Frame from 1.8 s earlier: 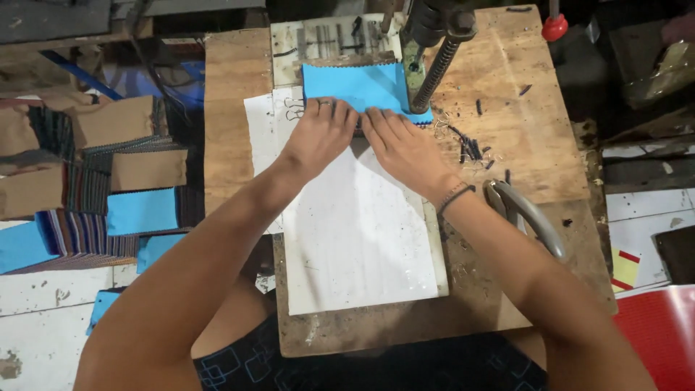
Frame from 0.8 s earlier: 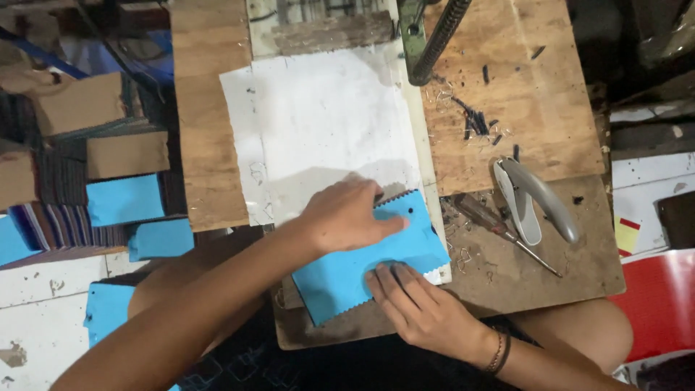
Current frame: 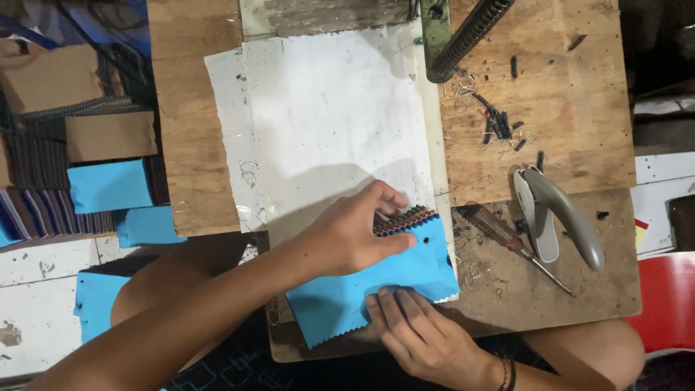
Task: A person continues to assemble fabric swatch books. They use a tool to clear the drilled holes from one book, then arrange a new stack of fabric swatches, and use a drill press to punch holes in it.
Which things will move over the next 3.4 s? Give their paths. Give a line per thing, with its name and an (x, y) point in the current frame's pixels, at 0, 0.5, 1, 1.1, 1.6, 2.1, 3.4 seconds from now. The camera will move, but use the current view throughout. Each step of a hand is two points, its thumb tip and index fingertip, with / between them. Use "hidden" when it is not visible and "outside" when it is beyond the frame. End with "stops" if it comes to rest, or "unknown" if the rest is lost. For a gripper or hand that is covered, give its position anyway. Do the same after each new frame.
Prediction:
fabric swatch stack with blue and green faces: (372, 278) (373, 278) (370, 284) (372, 286) (384, 218) (378, 71) (380, 53)
left hand: (413, 241)/(404, 206) (413, 239)/(402, 211) (407, 255)/(388, 216) (383, 265)/(355, 247) (312, 214)/(303, 197) (313, 48)/(272, 60) (304, 125)/(307, 83)
right hand: (374, 324)/(369, 300) (431, 246)/(425, 194) (426, 242)/(417, 200) (433, 239)/(414, 207) (444, 173)/(434, 150) (467, 45)/(473, 52) (452, 97)/(475, 79)

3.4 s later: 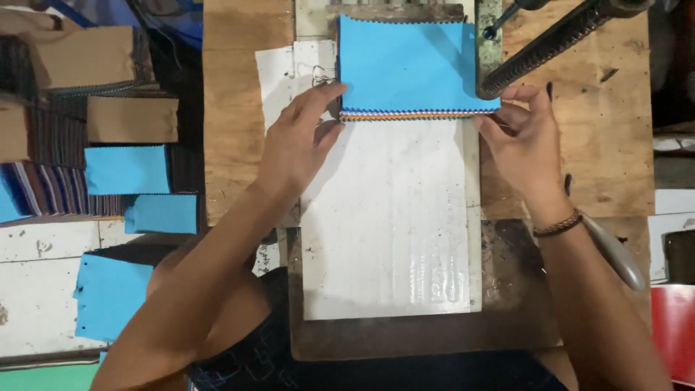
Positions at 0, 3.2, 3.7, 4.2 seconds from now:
left hand: (336, 128)/(345, 89) (467, 87)/(466, 45) (462, 84)/(459, 44) (465, 81)/(460, 43)

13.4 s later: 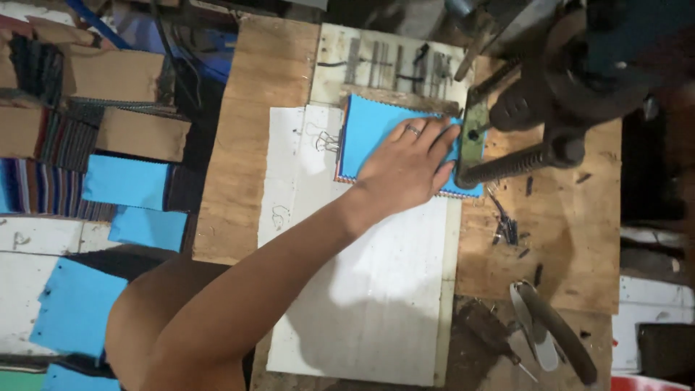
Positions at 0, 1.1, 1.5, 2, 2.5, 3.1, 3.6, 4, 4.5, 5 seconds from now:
fabric swatch stack with blue and green faces: (407, 150) (418, 142) (405, 221) (381, 310) (381, 324) (382, 332) (380, 329) (379, 332) (384, 331) (383, 347)
screwdriver with brown handle: (497, 341) hidden hidden (549, 387) (573, 389) outside outside (467, 385) outside (526, 378)
left hand: (455, 165)/(457, 129) (382, 158)/(386, 146) (382, 258)/(379, 250) (421, 280)/(378, 250) (423, 305)/(411, 259) (430, 300)/(411, 256) (432, 297)/(418, 255) (431, 301)/(427, 269) (434, 296)/(423, 256) (438, 317)/(428, 265)
right hand: outside/(690, 59) (407, 178)/(406, 171) (404, 268)/(404, 262) (455, 346)/(458, 314) (538, 375)/(571, 358) outside outside/(487, 388) (437, 386)/(469, 373) outside/(567, 366) (434, 317)/(440, 264)

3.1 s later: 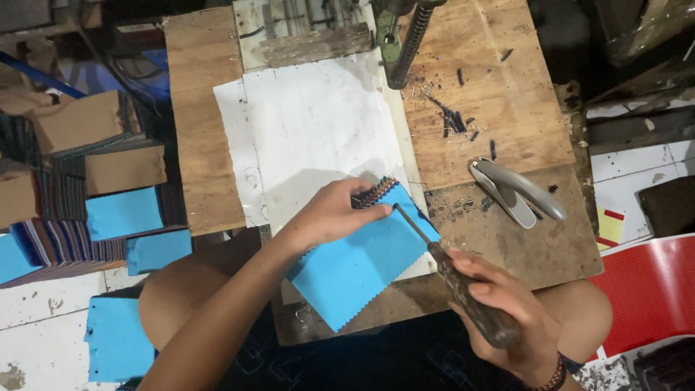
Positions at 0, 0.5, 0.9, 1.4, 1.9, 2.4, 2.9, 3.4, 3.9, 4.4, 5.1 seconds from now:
fabric swatch stack with blue and green faces: (364, 255) (361, 253) (361, 255) (366, 254) (363, 262) (371, 265) (324, 183) (353, 200) (345, 195) (349, 184) (350, 176)
screwdriver with brown handle: (454, 274) (438, 253) (429, 255) (511, 234) (473, 228) (434, 221) stops
left hand: (390, 208)/(372, 185) (392, 206)/(377, 181) (393, 210)/(388, 189) (394, 204)/(382, 181) (396, 215)/(384, 184) (335, 288)/(320, 248) (292, 248)/(296, 229) (358, 299)/(355, 283) (301, 259)/(315, 232) (314, 245)/(307, 216) (315, 237)/(310, 208)
right hand: (450, 309)/(471, 289) (427, 275)/(444, 249) (416, 274)/(428, 245) (491, 254)/(509, 210) (389, 214)/(389, 175) (396, 224)/(388, 178) (384, 179)/(404, 152) (423, 163)/(414, 154) (366, 273)/(362, 244) (359, 264)/(369, 237) (328, 260)/(321, 254)

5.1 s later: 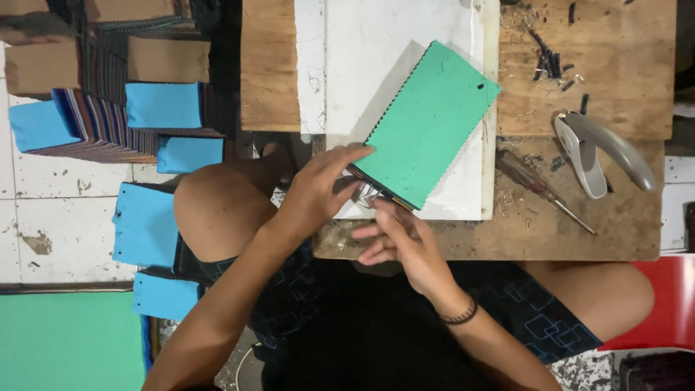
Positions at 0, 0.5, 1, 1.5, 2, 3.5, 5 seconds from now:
fabric swatch stack with blue and green faces: (426, 125) (428, 126) (430, 129) (432, 95) (419, 92) (408, 89) (414, 87)
left hand: (369, 184)/(374, 150) (365, 182)/(371, 143) (353, 196)/(381, 182) (340, 95)/(361, 86) (353, 135)/(339, 135) (357, 87)/(313, 95) (347, 78)/(315, 62)
right hand: (383, 211)/(368, 204) (380, 209)/(372, 214) (435, 229)/(433, 226) (501, 63)/(502, 56) (482, 66)/(500, 101) (462, 66)/(475, 69) (479, 54)/(497, 55)

